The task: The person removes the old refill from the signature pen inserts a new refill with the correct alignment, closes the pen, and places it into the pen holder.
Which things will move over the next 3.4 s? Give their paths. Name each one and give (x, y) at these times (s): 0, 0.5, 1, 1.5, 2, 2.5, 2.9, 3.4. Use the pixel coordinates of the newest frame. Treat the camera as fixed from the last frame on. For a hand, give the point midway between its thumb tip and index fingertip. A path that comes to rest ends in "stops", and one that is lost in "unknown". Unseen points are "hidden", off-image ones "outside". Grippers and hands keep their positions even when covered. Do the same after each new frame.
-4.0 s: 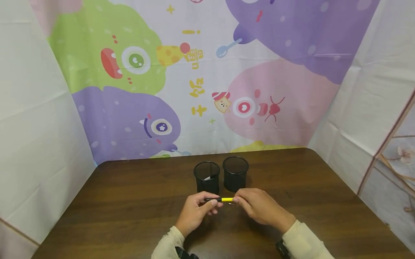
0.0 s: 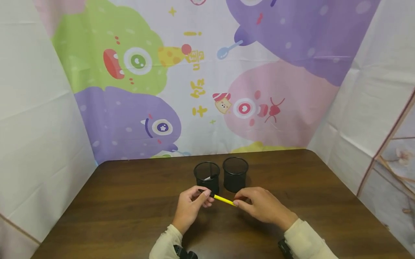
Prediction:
yellow and black pen: (218, 198) (216, 198) (204, 196) (190, 181) (190, 171) (192, 170) (195, 171) (198, 177)
left hand: (208, 188) (206, 188) (194, 183) (181, 170) (180, 162) (184, 162) (190, 164) (198, 169)

